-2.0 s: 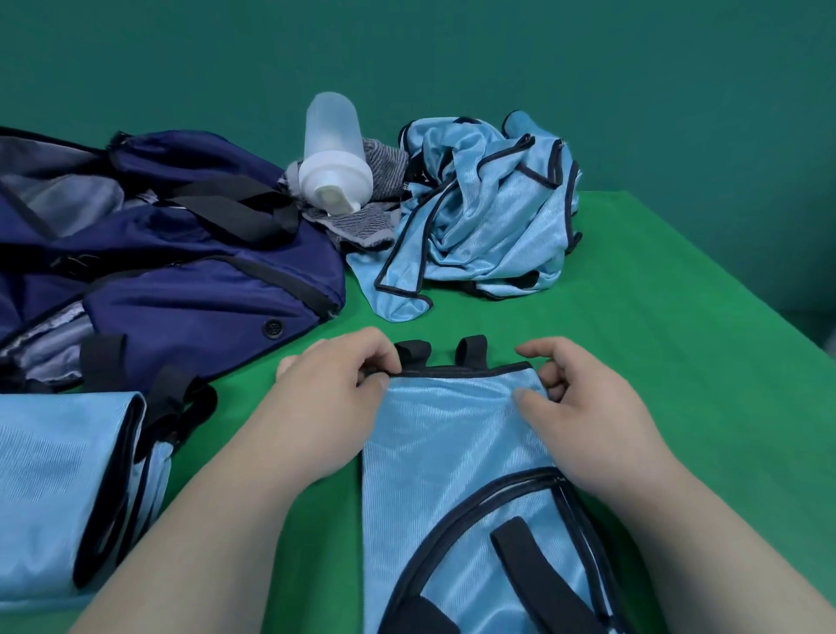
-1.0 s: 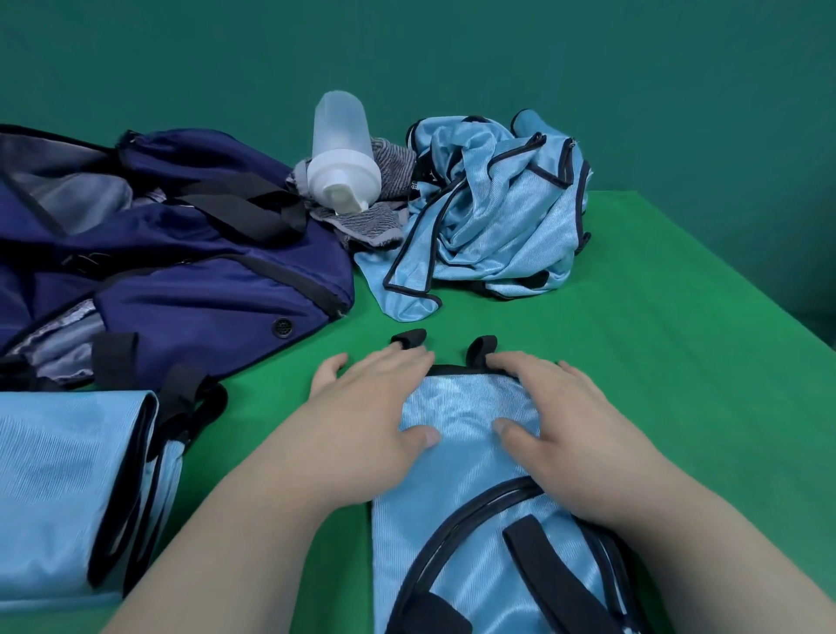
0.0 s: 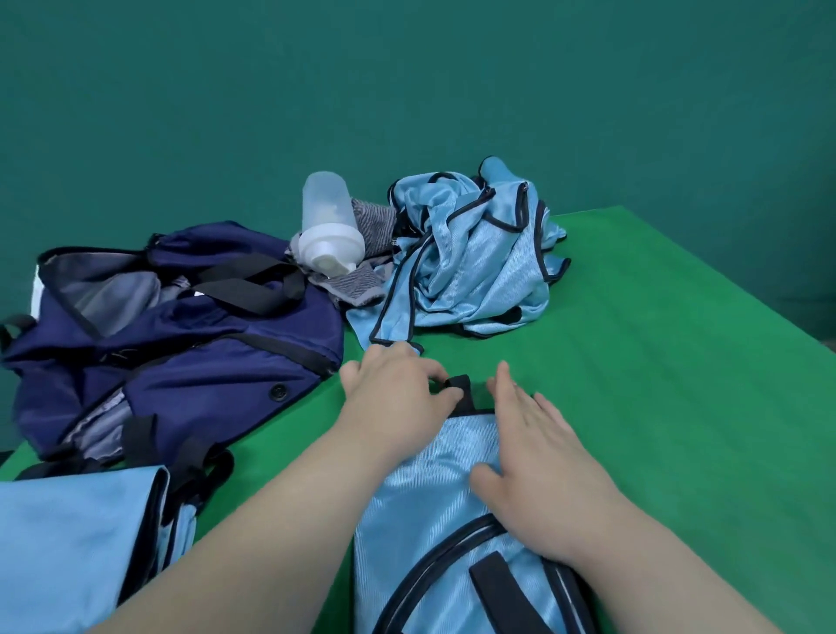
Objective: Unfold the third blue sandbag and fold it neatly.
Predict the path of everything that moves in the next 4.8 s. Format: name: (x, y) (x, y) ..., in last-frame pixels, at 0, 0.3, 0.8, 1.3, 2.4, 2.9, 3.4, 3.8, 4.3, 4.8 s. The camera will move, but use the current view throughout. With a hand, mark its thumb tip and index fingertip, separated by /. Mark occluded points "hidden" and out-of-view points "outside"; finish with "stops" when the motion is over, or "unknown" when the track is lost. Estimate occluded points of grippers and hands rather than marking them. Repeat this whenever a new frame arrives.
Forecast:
light blue bib with black trim and straps: (451, 523) (445, 515) (458, 529) (460, 558) outside outside outside outside outside outside
left hand: (463, 381)/(449, 375) (449, 339)/(441, 345) (438, 439)/(448, 397) (422, 449)/(424, 393) outside outside outside outside outside (371, 574)/(372, 547)
right hand: (476, 456)/(500, 356) (475, 452)/(492, 363) (490, 451)/(489, 368) (487, 432)/(505, 365) outside outside outside outside (571, 617)/outside (537, 530)/(517, 510)

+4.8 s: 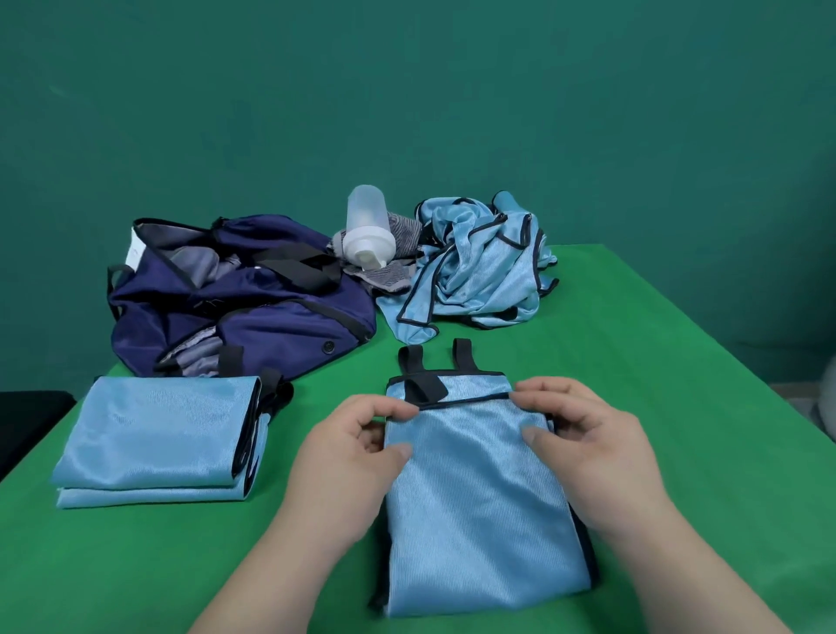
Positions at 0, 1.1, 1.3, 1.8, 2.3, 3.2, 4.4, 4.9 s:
light blue bib with black trim and straps: (477, 494) (462, 494) (465, 510) (476, 517) (485, 512) (485, 510) (473, 510) (467, 519)
left hand: (411, 448)/(420, 420) (394, 439)/(407, 421) (409, 444)/(421, 427) (452, 460)/(459, 433) (460, 482)/(472, 456) (462, 458)/(468, 462) (418, 440)/(441, 423) (399, 428)/(431, 388)
right hand: (521, 432)/(512, 407) (496, 437)/(478, 415) (497, 449)/(478, 429) (487, 413)/(483, 422) (486, 437)/(479, 435) (479, 433)/(491, 437) (481, 425)/(464, 417) unknown

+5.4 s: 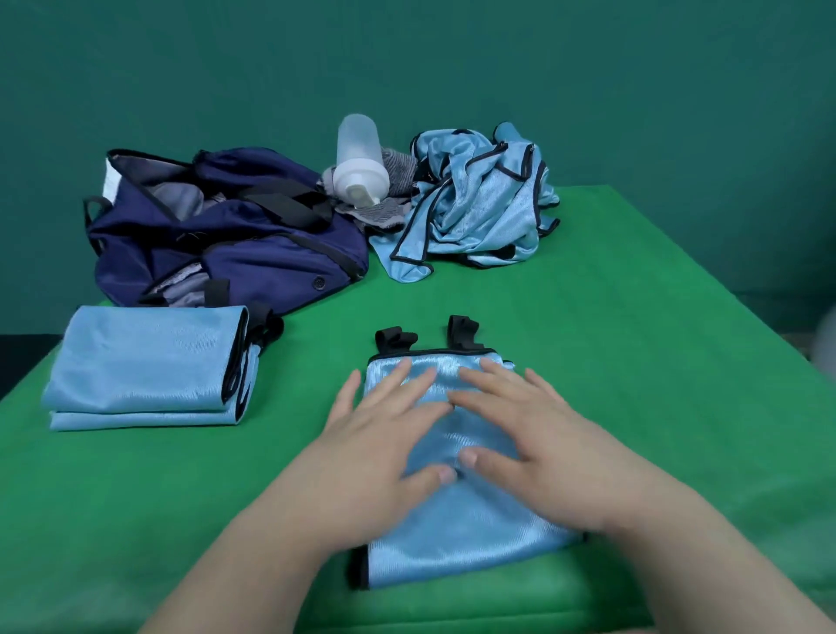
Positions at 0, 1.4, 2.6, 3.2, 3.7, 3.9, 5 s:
light blue bib with black trim and straps: (457, 464) (446, 426) (475, 455) (458, 454) (460, 458) (462, 458) (439, 471)
left hand: (456, 462)/(455, 392) (410, 545)/(425, 516) (453, 463)/(451, 423) (415, 464)/(414, 395) (437, 487)/(439, 403) (441, 490)/(432, 401) (373, 461)/(391, 427)
right hand: (456, 450)/(441, 388) (546, 489)/(537, 496) (511, 409)/(520, 397) (516, 465)/(505, 388) (475, 515)/(487, 403) (462, 540)/(487, 404) (497, 469)/(470, 434)

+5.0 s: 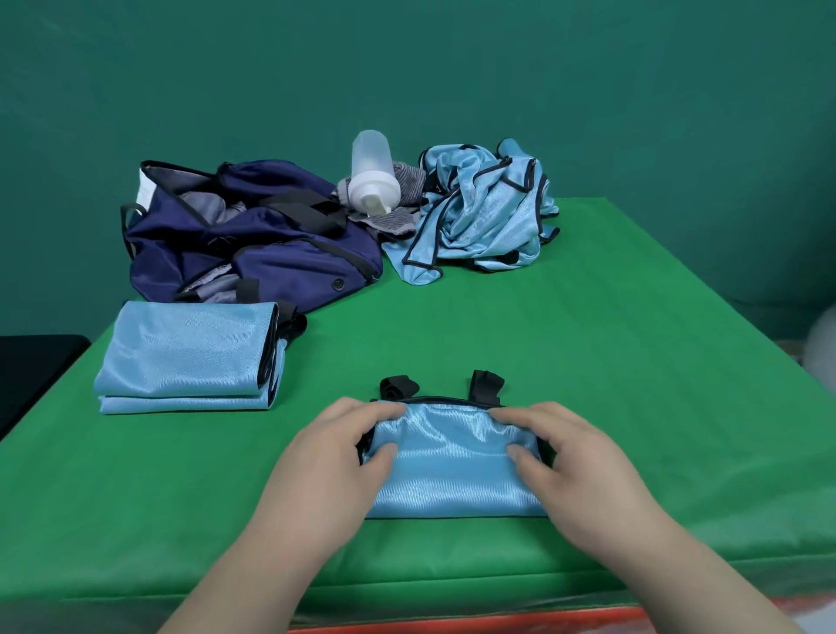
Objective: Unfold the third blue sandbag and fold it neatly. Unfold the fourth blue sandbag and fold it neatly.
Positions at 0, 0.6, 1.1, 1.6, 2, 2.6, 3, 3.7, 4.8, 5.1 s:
light blue bib with black trim and straps: (451, 457) (449, 450) (320, 414) (177, 314) (205, 329) stops
light blue bib with black trim and straps: hidden hidden hidden hidden hidden hidden hidden (487, 190) (482, 162) (483, 162)
left hand: (397, 438)/(413, 407) (389, 440)/(385, 395) (215, 427)/(214, 354) (85, 298)/(89, 251) (128, 313)/(134, 274) (145, 319)/(159, 276) (301, 334)/(315, 299) (428, 283)/(432, 256) (431, 282)/(435, 257) (431, 291)/(437, 263)
right hand: (507, 447)/(483, 415) (505, 434)/(504, 403) (383, 406)/(369, 355) (229, 301)/(207, 256) (260, 316)/(234, 283) (247, 312)/(239, 277) (358, 325)/(342, 297) (504, 239)/(490, 219) (523, 105)/(516, 93) (536, 133)/(521, 116)

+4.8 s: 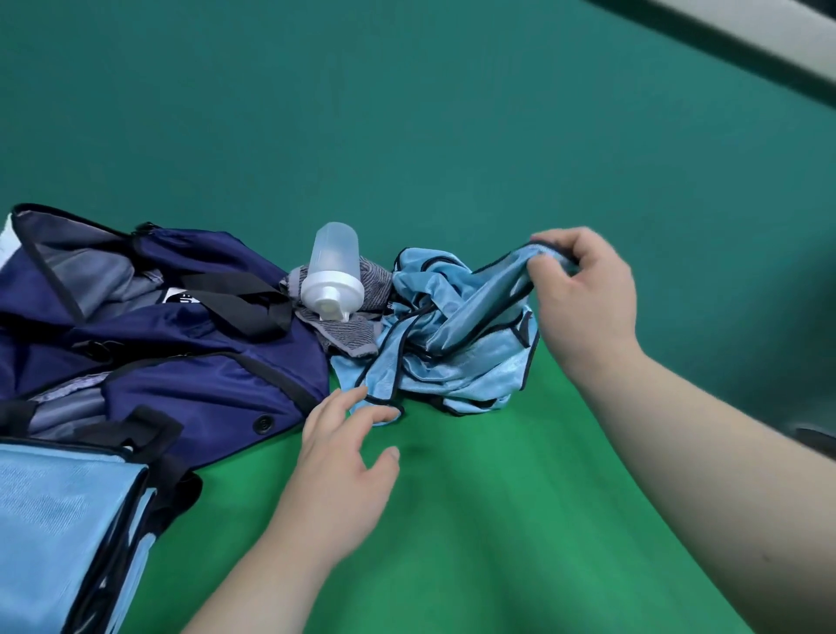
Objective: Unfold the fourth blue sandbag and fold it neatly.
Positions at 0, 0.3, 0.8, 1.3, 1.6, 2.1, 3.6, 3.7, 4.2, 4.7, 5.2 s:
light blue bib with black trim and straps: (481, 311) (490, 323) (512, 376) (491, 470) (462, 536) (451, 527) outside outside hidden hidden hidden
left hand: (394, 444)/(404, 411) (392, 456)/(404, 419) (410, 485)/(399, 429) (359, 579)/(383, 572) (387, 627)/(380, 591) (464, 523)/(433, 454) (308, 562)/(396, 541) (275, 615)/(417, 591) unknown
right hand: (537, 259)/(530, 244) (557, 300)/(542, 279) (582, 429)/(565, 415) outside outside (510, 531)/(518, 444) (496, 539)/(452, 402) outside/(435, 448) unknown

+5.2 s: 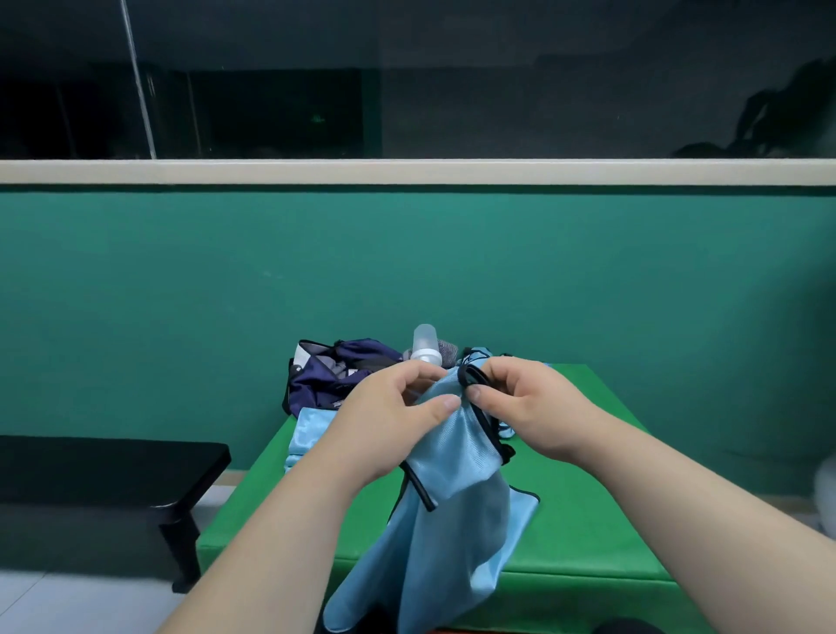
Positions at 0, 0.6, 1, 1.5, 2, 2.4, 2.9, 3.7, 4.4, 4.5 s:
light blue bib with black trim and straps: (447, 503) (437, 499) (458, 537) (464, 547) (446, 549) (512, 579) (454, 562) (500, 605) (461, 580) (474, 580)
left hand: (459, 401)/(459, 383) (381, 386)/(398, 386) (387, 462)/(430, 421) (447, 442)/(450, 450) (371, 454)/(381, 450) (486, 493)/(482, 463) (388, 441)/(392, 447) (471, 485)/(468, 485) (380, 461)/(380, 466) (389, 477)/(390, 478)
right hand: (465, 388)/(471, 400) (476, 449)/(484, 449) (473, 432)/(475, 437) (464, 447)/(470, 448) (514, 465)/(522, 461) (486, 473)/(485, 472) (533, 485)/(530, 475) (487, 482)/(491, 480) (525, 502)/(517, 495) (526, 487)/(513, 477)

